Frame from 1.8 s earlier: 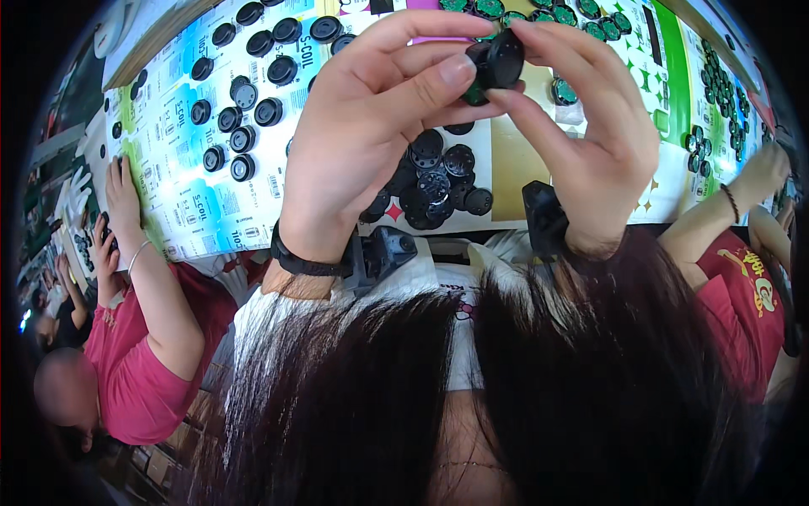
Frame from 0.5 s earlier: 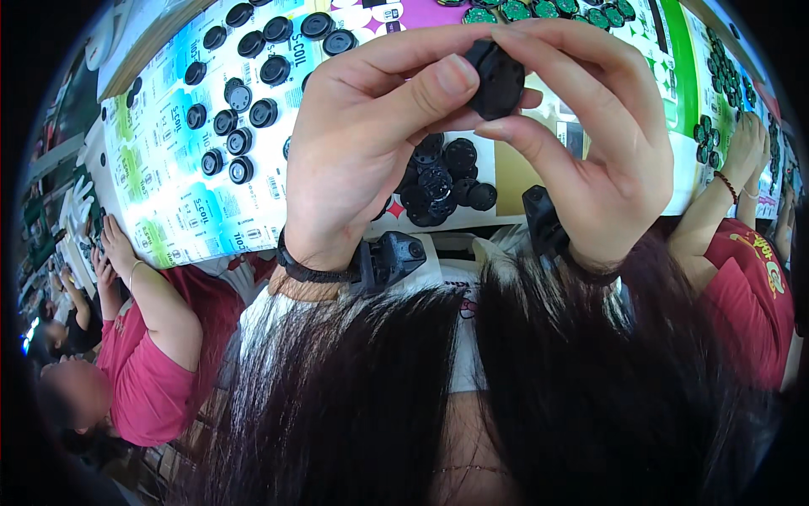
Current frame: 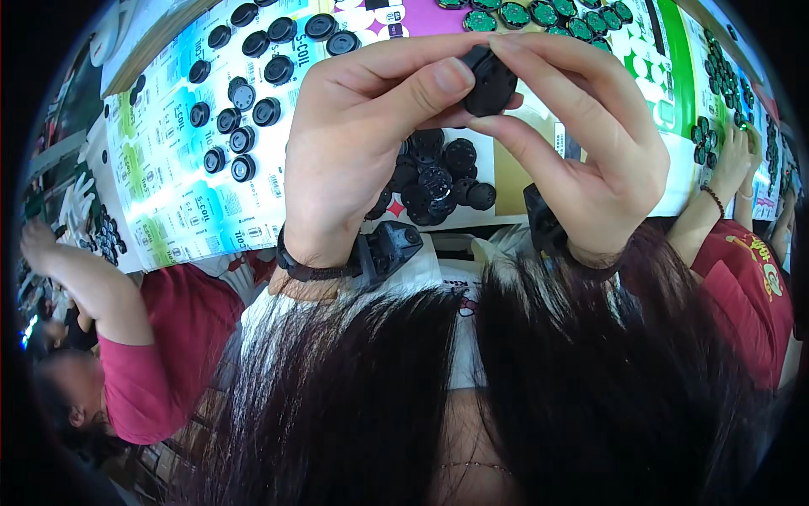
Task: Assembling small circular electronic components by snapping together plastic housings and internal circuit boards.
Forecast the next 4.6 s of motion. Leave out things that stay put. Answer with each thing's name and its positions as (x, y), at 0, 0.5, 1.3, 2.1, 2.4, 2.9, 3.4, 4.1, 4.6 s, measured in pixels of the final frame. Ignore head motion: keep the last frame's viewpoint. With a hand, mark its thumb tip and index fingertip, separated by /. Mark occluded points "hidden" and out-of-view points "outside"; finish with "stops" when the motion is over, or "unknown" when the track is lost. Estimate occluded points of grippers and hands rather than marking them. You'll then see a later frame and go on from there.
round housing with green circuit board: (478, 76) (462, 82) (210, 73) hidden hidden hidden hidden hidden hidden
black perforated round cover: (493, 83) (474, 90) hidden hidden hidden hidden hidden hidden hidden
black perforated round cover: (243, 96) (243, 96) hidden (244, 94) (241, 97) (385, 133) hidden hidden hidden
black perforated round cover: hidden hidden (466, 91) (466, 91) (466, 91) (466, 91) (455, 94) (502, 69) (493, 51)
left hand: (450, 66)/(473, 42) (462, 80)/(472, 46) (208, 84)/(202, 62) (243, 108)/(232, 76) (245, 105)/(233, 80) (375, 140)/(379, 105) (430, 62)/(418, 37) (475, 54)/(476, 17) (472, 58)/(463, 33)
right hand: (498, 111)/(503, 47) (484, 96)/(480, 42) (566, 54)/outside (475, 57)/outside (426, 59)/outside (509, 90)/(519, 52) (470, 124)/(455, 103) (522, 82)/(514, 41) (486, 80)/(493, 19)

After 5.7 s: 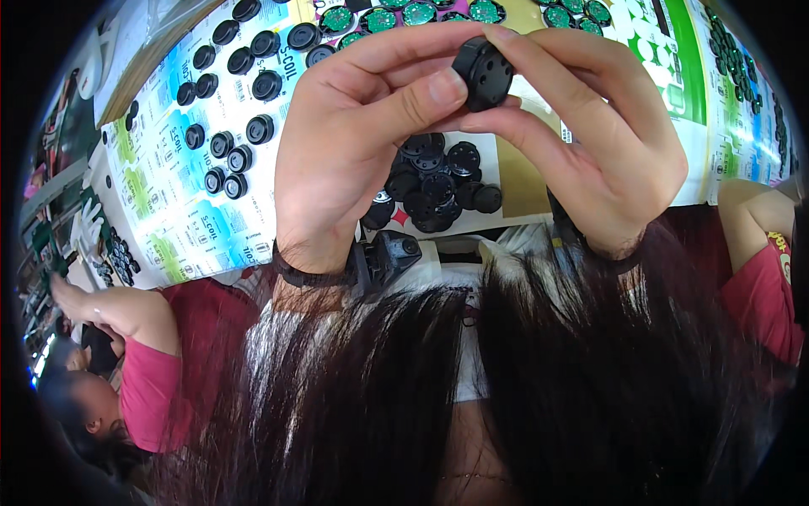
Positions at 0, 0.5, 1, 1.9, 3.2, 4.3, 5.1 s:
round housing with green circuit board: (471, 70) (467, 66) (450, 66) (256, 89) stops
black perforated round cover: (490, 77) (489, 75) (467, 71) hidden hidden hidden hidden
round housing with green circuit board: (353, 44) (353, 44) (353, 44) (353, 44) (417, 74) (432, 78) (383, 92)
black perforated round cover: (450, 110) (450, 110) (450, 110) (450, 110) (466, 76) (454, 82) (391, 104)
left hand: (443, 73)/(471, 30) (405, 71)/(432, 23) (451, 90)/(458, 29) (258, 151)/(250, 110) (425, 87)/(425, 41) (420, 94)/(444, 58) (368, 86)/(381, 58)
right hand: (497, 111)/(486, 33) (501, 113)/(484, 28) (487, 99)/(472, 21) (471, 114)/(460, 81) (479, 99)/(470, 43) (455, 117)/(458, 41) (413, 107)/(397, 74)

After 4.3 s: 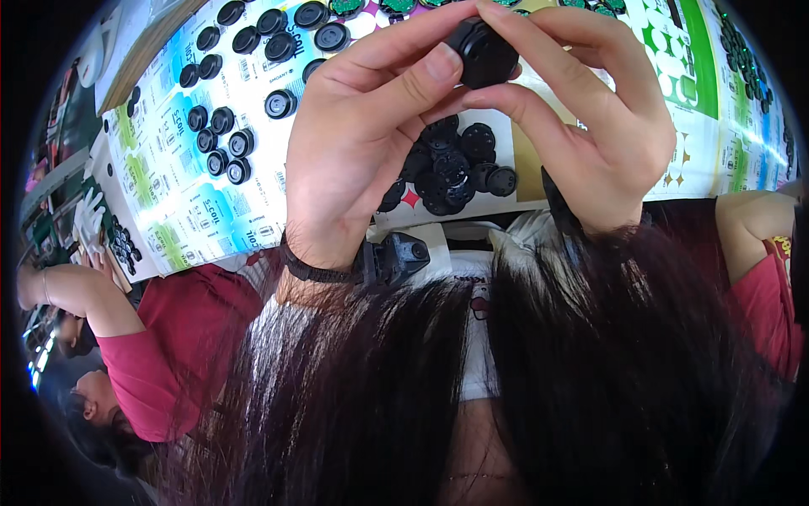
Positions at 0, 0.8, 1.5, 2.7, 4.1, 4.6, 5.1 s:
round housing with green circuit board: (468, 49) (413, 63) hidden hidden hidden hidden hidden
black perforated round cover: (488, 57) (419, 77) hidden hidden hidden hidden hidden
round housing with green circuit board: hidden hidden hidden (469, 51) (465, 56) (451, 64) (217, 76)
black perforated round cover: hidden hidden (452, 102) (505, 49) (483, 63) (458, 75) hidden
left hand: (455, 65)/(479, 32) (396, 57)/(410, 31) (385, 9)/outside (476, 71)/(463, 24) (429, 56)/(453, 25) (443, 65)/(451, 28) (248, 71)/(230, 56)
right hand: (485, 93)/(495, 16) (442, 81)/(427, 47) (467, 100)/(454, 82) (521, 73)/(521, 20) (476, 96)/(478, 24) (456, 92)/(455, 33) (452, 111)/(445, 83)

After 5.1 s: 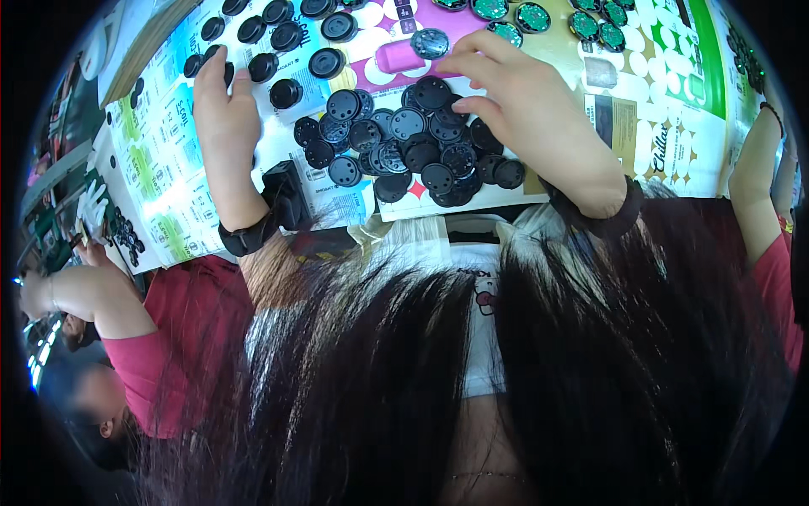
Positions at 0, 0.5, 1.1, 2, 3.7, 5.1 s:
round housing with green circuit board: hidden outside outside (483, 36) (497, 42) hidden
black perforated round cover: (431, 94) (436, 88) (490, 62) (514, 46) (517, 53) hidden
left hand: (253, 60)/(235, 45) (369, 5)/outside outside (453, 46)/(459, 15) (496, 65)/(484, 6) outside
right hand: (461, 101)/(454, 73) (461, 91)/(446, 65) (508, 69)/(504, 38) (525, 57)/(528, 5) (519, 76)/(520, 17) (501, 88)/(501, 70)

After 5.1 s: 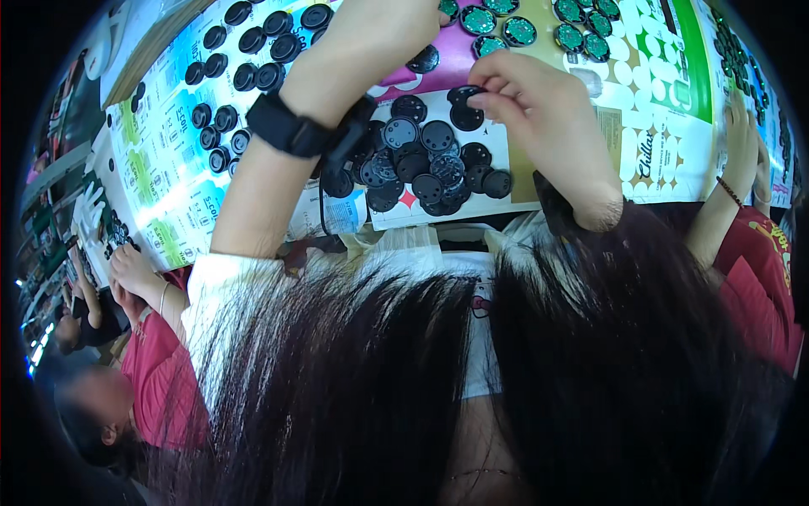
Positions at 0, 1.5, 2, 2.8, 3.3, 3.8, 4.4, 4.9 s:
round housing with green circuit board: (441, 11) (512, 61) (512, 70) (479, 69) hidden hidden hidden hidden
black perforated round cover: (468, 97) (532, 78) (530, 78) (484, 80) hidden hidden hidden hidden
round housing with green circuit board: (477, 20) (477, 20) (477, 20) (477, 20) (477, 20) (484, 18) (507, 34) (516, 62)
black perforated round cover: (466, 116) (466, 116) (466, 116) (466, 116) (466, 116) (474, 117) (559, 74) (548, 85)
left hand: (438, 10)/outside (482, 75)/(497, 24) (490, 93)/(496, 36) (461, 72)/(479, 49) (394, 25)/outside (471, 14)/outside (514, 45)/(533, 24) (511, 66)/(522, 44)
right hand: (485, 99)/(486, 82) (529, 108)/(542, 43) (528, 110)/(537, 42) (494, 97)/(497, 43) (469, 114)/(474, 82) (484, 115)/(464, 94) (558, 105)/(547, 87) (559, 104)/(553, 61)

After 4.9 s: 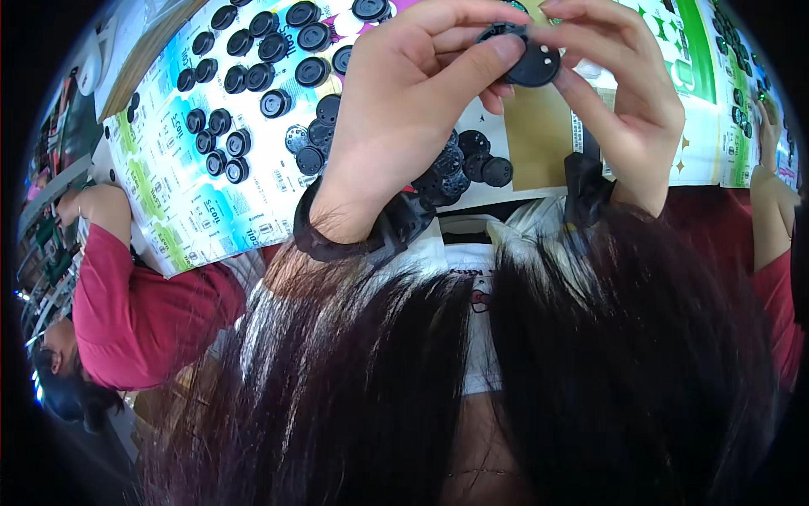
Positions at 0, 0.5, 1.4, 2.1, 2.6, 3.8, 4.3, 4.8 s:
round housing with green circuit board: (504, 44) (510, 43) (515, 68) (451, 73) (425, 74) hidden hidden hidden
black perforated round cover: (533, 62) (537, 47) (535, 79) (456, 88) (433, 91) hidden hidden hidden
round housing with green circuit board: hidden hidden hidden hidden hidden outside outside (463, 25)
black perforated round cover: hidden hidden hidden hidden hidden (462, 87) (523, 31) (501, 36)
left hand: (498, 48)/(509, 26) (483, 40)/(497, 11) (485, 57)/(509, 39) (436, 74)/(450, 53) (408, 67)/(425, 39) outside outside (467, 40)/(473, 6)
right hand: (551, 84)/(541, 40) (529, 86)/(542, 18) (529, 111)/(535, 38) (475, 92)/(468, 45) (434, 88)/(416, 44) (472, 86)/(463, 72) (535, 39)/outside (512, 57)/outside

